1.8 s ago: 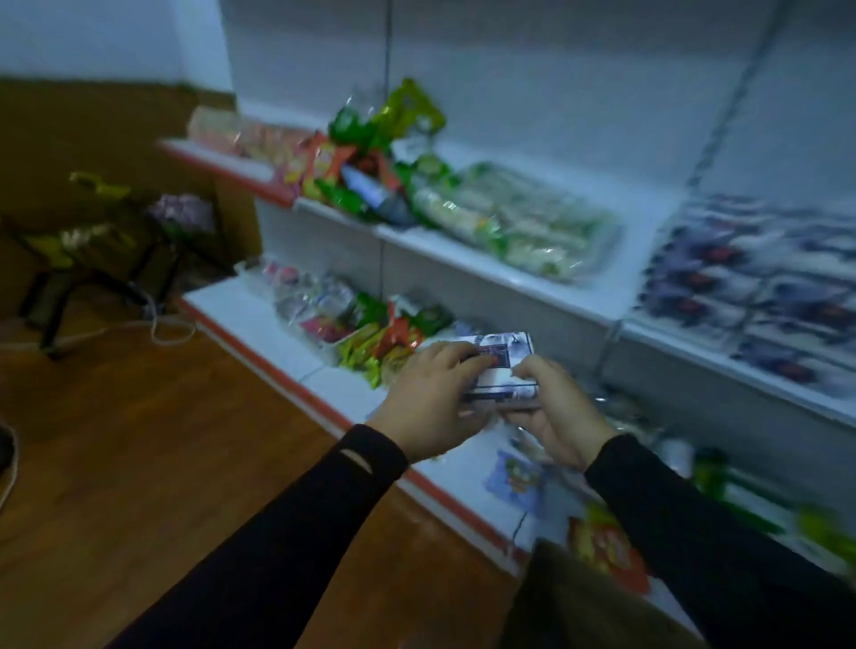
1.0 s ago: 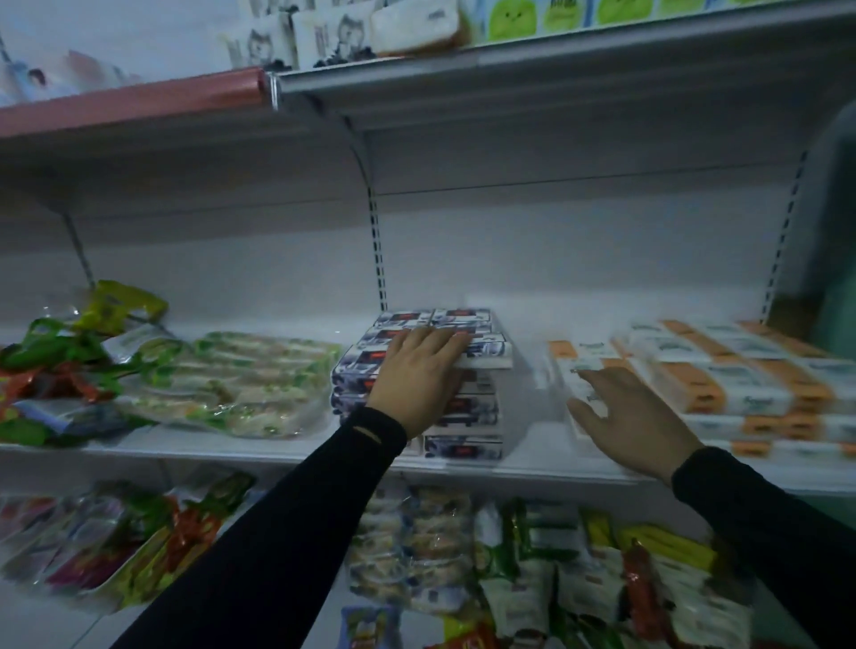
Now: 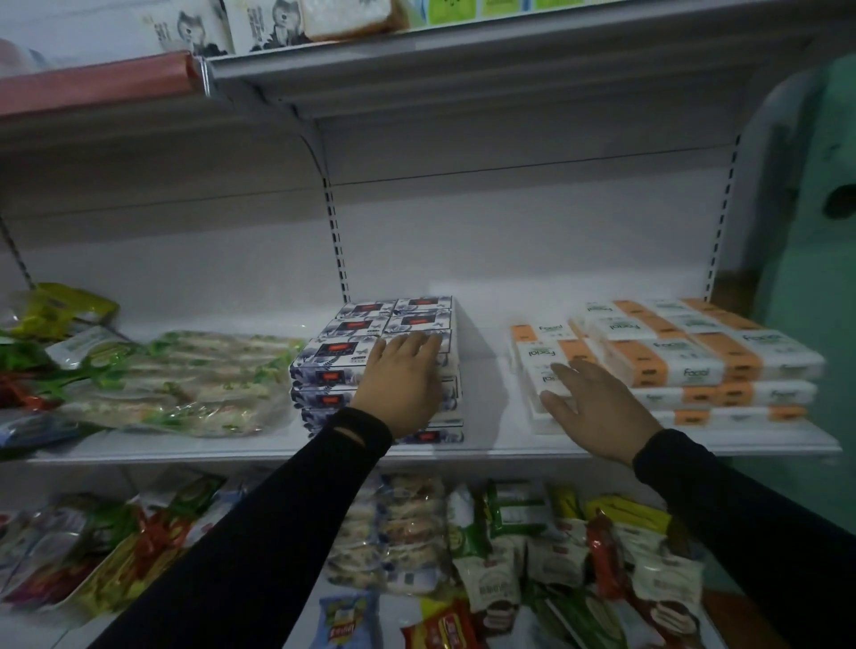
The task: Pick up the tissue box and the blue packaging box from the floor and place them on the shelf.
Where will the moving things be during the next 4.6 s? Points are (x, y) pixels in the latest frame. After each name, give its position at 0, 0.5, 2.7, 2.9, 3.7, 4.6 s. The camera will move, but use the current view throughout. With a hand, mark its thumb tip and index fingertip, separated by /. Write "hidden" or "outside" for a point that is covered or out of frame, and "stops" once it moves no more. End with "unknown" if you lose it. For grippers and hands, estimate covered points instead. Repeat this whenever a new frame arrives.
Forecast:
white and orange tissue pack: hidden outside hidden outside (664, 339) (561, 320)
left hand: (437, 369)/(438, 330) (689, 569)/(651, 487) unknown
right hand: (546, 391)/(554, 361) (834, 579)/(827, 503) unknown

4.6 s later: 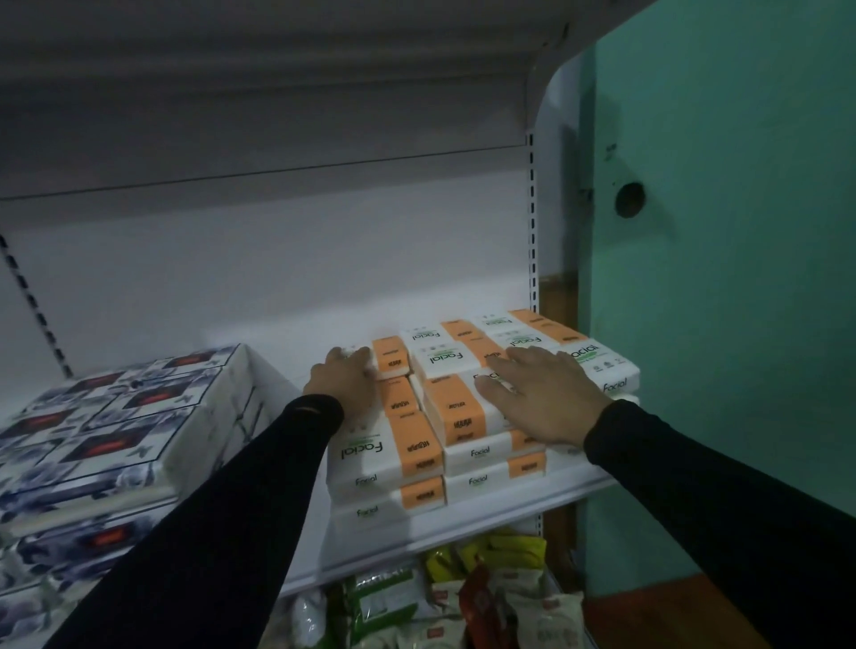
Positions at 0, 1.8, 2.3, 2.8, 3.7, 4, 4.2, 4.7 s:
white and orange tissue pack: hidden hidden hidden outside (359, 397) (380, 388) stops

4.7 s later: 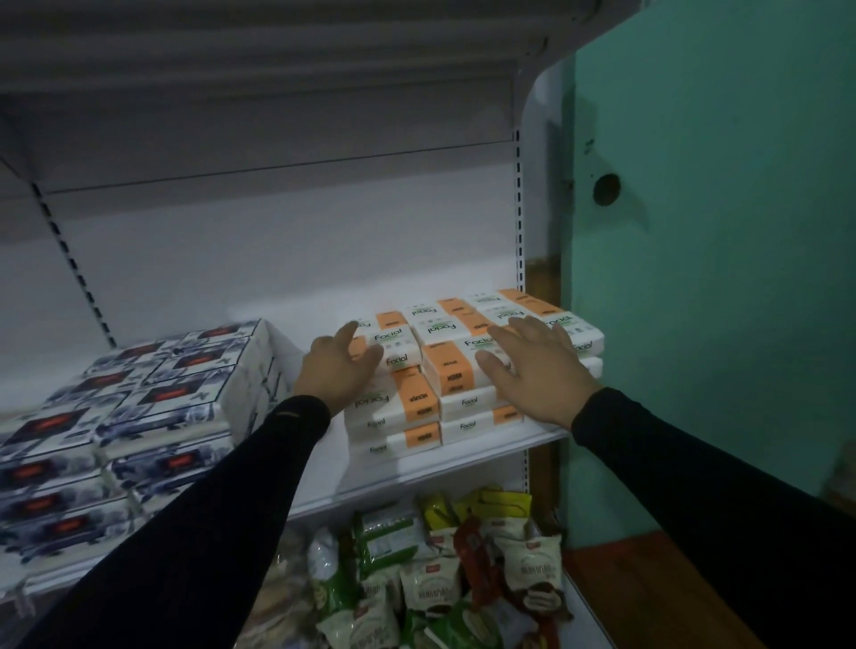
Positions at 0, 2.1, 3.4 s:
white and orange tissue pack: (385, 349) hidden (356, 349)
white and orange tissue pack: hidden outside (382, 358)
left hand: (380, 342)/(355, 321) outside (357, 400)/(356, 367)
right hand: (481, 350)/(487, 324) outside (487, 365)/(492, 327)

